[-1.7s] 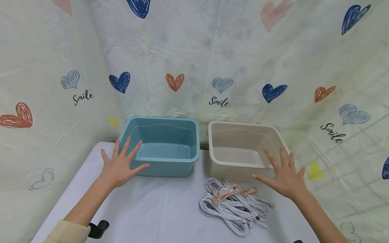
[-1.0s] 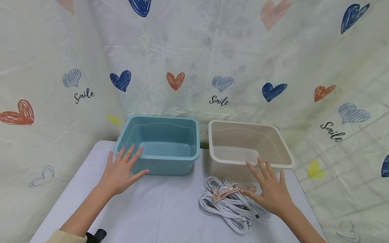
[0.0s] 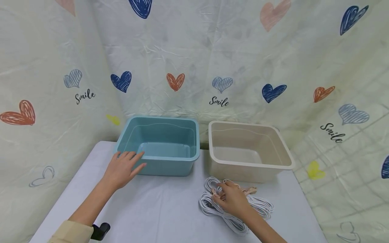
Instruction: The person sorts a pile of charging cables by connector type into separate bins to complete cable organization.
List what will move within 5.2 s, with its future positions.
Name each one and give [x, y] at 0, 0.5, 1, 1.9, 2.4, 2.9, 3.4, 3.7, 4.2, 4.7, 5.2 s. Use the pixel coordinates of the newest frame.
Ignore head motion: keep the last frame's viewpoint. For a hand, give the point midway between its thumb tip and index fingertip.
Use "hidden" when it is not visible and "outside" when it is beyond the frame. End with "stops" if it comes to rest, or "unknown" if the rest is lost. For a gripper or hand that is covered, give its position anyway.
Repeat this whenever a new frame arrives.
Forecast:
small pink coiled cable: [217, 193] [215, 192] [215, 193] [212, 185] [207, 171] [199, 152] [191, 136] [185, 128] [178, 121] [148, 151] [148, 151]
right hand: [220, 192] [219, 200] [222, 197] [217, 188] [212, 173] [204, 154] [196, 137] [190, 130] [183, 121] [187, 127] [203, 138]

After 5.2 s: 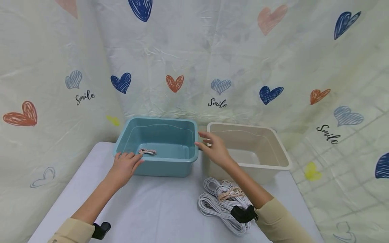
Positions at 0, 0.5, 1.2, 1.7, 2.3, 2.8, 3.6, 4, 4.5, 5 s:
small pink coiled cable: [230, 194] [230, 194] [230, 194] [228, 194] [227, 193] [226, 188] [222, 173] [218, 159] [207, 143] [198, 130]
right hand: [202, 139] [216, 155] [227, 181] [228, 194] [230, 195] [229, 190] [225, 176] [221, 161] [211, 145] [200, 132]

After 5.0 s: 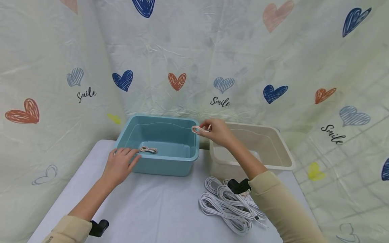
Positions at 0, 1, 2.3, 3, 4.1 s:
small pink coiled cable: [201, 130] [177, 136] [172, 151] stops
right hand: [203, 131] [182, 115] [224, 148] [234, 171] [249, 192]

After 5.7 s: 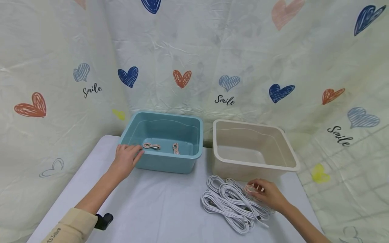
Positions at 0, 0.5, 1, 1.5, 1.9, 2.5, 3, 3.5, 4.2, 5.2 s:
small pink coiled cable: [251, 189] [252, 185] [248, 178] [235, 165] [222, 151] [203, 136] [194, 127] [187, 120] [177, 142] [187, 143]
left hand: [147, 154] [148, 154] [148, 153] [147, 154] [147, 153] [147, 153] [147, 153] [148, 153] [147, 153] [162, 147]
right hand: [254, 190] [254, 186] [250, 180] [237, 166] [223, 153] [206, 136] [198, 128] [189, 121] [184, 111] [209, 125]

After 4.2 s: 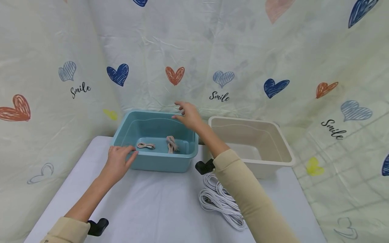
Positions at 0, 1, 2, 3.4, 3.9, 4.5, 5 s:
small pink coiled cable: [172, 142] [180, 141] stops
large white coiled cable: [225, 191] [225, 191] [225, 191] [242, 197] [240, 195] [240, 193] [247, 189]
left hand: [141, 154] [156, 148] [185, 144] [222, 150] stops
right hand: [178, 110] [204, 123] [232, 157] [242, 194] [242, 195] [244, 194] [252, 189]

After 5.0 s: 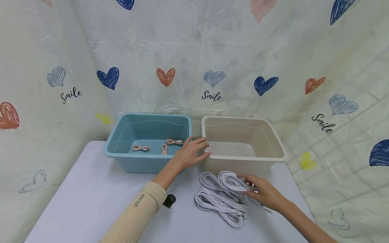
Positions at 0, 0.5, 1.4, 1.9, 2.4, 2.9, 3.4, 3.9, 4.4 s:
large white coiled cable: [239, 186] [246, 175] [245, 137] [243, 127] [236, 134] [225, 151] stops
right hand: [246, 186] [253, 176] [252, 138] [248, 126] [246, 119] [247, 123] [246, 138] [239, 160] [223, 182]

